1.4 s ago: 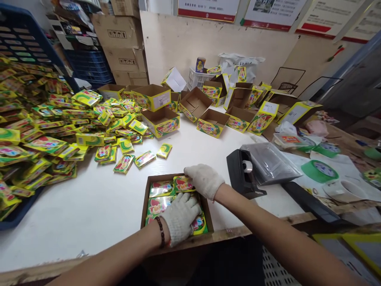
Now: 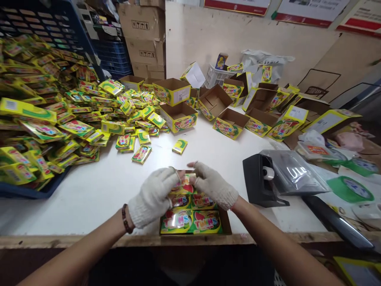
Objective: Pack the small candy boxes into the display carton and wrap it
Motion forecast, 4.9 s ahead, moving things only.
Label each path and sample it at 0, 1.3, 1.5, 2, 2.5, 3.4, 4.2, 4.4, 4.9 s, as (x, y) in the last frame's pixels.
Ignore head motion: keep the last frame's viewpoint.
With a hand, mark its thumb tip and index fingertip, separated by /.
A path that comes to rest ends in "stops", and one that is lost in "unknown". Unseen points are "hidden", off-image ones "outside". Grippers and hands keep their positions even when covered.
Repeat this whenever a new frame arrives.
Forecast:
small yellow-green candy box: (183, 182) (177, 183) (176, 187) (176, 182) (176, 182) (176, 182) hidden hidden hidden
small yellow-green candy box: (123, 142) (123, 142) (123, 142) (133, 146) (165, 169) (210, 218) (208, 222) stops
small yellow-green candy box: hidden hidden hidden hidden (127, 179) (141, 173) (191, 179) (193, 172) (205, 199)
left hand: (175, 189)/(187, 173) (175, 197)/(174, 195) (174, 187)/(170, 188) (139, 155)/(140, 148) (165, 181)/(157, 157) (156, 171)/(151, 162) (187, 187)/(180, 160) (188, 170)/(200, 169) (140, 152)/(137, 146)
right hand: (192, 177)/(188, 167) (186, 182)/(183, 180) (180, 193)/(176, 182) (169, 215)/(171, 186) (184, 183)/(182, 169) (210, 209)/(203, 211) (205, 160)/(195, 156) (199, 172)/(192, 164) (211, 200)/(202, 196)

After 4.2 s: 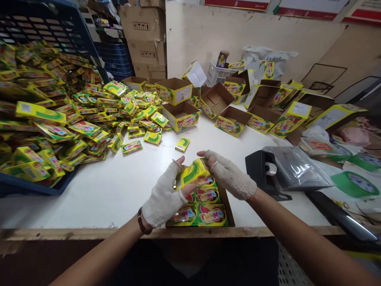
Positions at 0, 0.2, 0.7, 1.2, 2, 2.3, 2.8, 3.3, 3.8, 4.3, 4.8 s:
small yellow-green candy box: (183, 145) (183, 145) (183, 145) (183, 145) (183, 145) (183, 145) (183, 142) (189, 169) (180, 215) stops
small yellow-green candy box: (153, 137) (153, 137) (153, 137) (153, 137) (153, 137) (153, 137) (153, 137) (153, 137) (156, 141) (182, 166) (181, 194)
small yellow-green candy box: (194, 173) (196, 166) (208, 194) (207, 194) (207, 194) hidden hidden hidden hidden hidden hidden
small yellow-green candy box: (132, 147) (132, 147) (135, 146) (153, 152) (186, 178) (181, 177) (181, 177) (181, 177) (181, 177) hidden hidden
left hand: (191, 181)/(184, 156) (191, 164)/(203, 164) (144, 150)/(141, 144) (153, 157)/(148, 146) (190, 182)/(194, 179) (177, 150)/(177, 144) (183, 146)/(183, 141) (181, 169)/(180, 149) (155, 146)/(154, 139) (178, 178)/(174, 154) (119, 145)/(118, 139)
right hand: (207, 155)/(197, 152) (202, 166)/(195, 160) (213, 194)/(205, 191) (198, 178)/(196, 172) (203, 174)/(200, 171) (205, 181)/(199, 175) (207, 194)/(199, 184) (197, 174)/(191, 166) (189, 216)/(184, 214) (179, 183)/(180, 162) (187, 186)/(183, 189)

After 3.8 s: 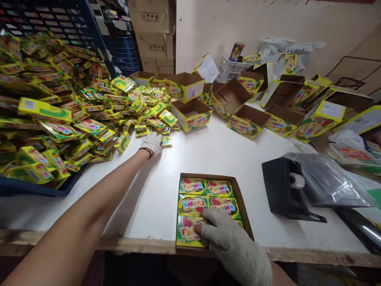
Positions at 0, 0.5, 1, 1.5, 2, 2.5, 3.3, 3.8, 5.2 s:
small yellow-green candy box: (164, 141) (197, 176) (193, 207) (192, 206) (192, 206) (192, 206) hidden hidden hidden
small yellow-green candy box: (122, 142) (122, 142) (121, 142) (196, 183) (188, 184) (188, 183) hidden hidden hidden
small yellow-green candy box: hidden hidden hidden hidden hidden (149, 167) (179, 170) (173, 171) hidden
left hand: (164, 147)/(162, 139) (193, 192)/(187, 160) (127, 146)/(126, 139) (184, 190)/(191, 188) (118, 152)/(113, 146) (143, 173)/(144, 169) (183, 179)/(172, 164) (176, 175)/(170, 167) (149, 192)/(148, 183)
right hand: (202, 232)/(196, 230) (193, 198)/(193, 171) (199, 197)/(195, 199) (202, 172)/(198, 169) (195, 179)/(193, 182) (198, 181)/(191, 181) (191, 190)/(185, 183) (197, 188)/(184, 183) (223, 222)/(219, 220)

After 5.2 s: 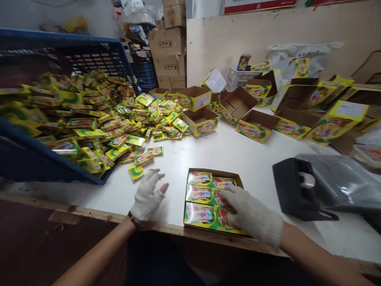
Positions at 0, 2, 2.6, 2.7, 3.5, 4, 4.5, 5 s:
small yellow-green candy box: (144, 159) (211, 165) (222, 179) (220, 180) hidden hidden hidden hidden
small yellow-green candy box: (155, 151) (155, 151) (158, 150) (156, 151) (192, 194) (194, 212) hidden hidden
small yellow-green candy box: hidden (128, 156) (128, 156) (128, 156) (128, 156) (136, 162) (195, 174) (199, 184)
small yellow-green candy box: hidden hidden hidden hidden hidden hidden (119, 168) (130, 169)
left hand: (165, 181)/(163, 175) (210, 177)/(200, 151) (162, 152)/(160, 146) (161, 154)/(159, 148) (160, 165)/(159, 155) (139, 166)/(136, 163) (188, 189)/(180, 165) (127, 170)/(132, 168)

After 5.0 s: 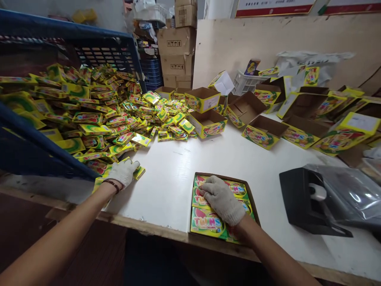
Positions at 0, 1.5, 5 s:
small yellow-green candy box: (134, 169) (187, 162) hidden
left hand: (131, 170)/(136, 168) (179, 165)/(171, 157) unknown
right hand: (199, 189)/(198, 194) (204, 192)/(195, 177) unknown

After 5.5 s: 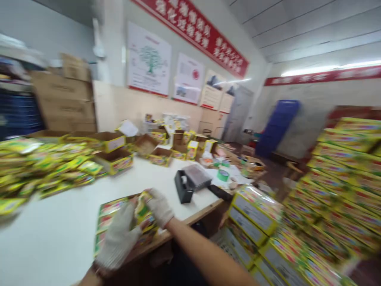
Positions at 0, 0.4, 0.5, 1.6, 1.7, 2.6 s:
small yellow-green candy box: (145, 210) (149, 206) (143, 212) (134, 215) hidden hidden
small yellow-green candy box: outside outside outside (30, 240) (52, 222) (128, 187)
left hand: (140, 219)/(134, 202) (33, 247)/(13, 241) outside (45, 242)/(33, 241) (53, 221)/(64, 223) (129, 191)/(134, 185)
right hand: (141, 198)/(139, 194) (139, 202)/(137, 204) (133, 209)/(132, 208) (141, 221)/(131, 219) (141, 223)/(132, 217) (136, 189)/(139, 174)

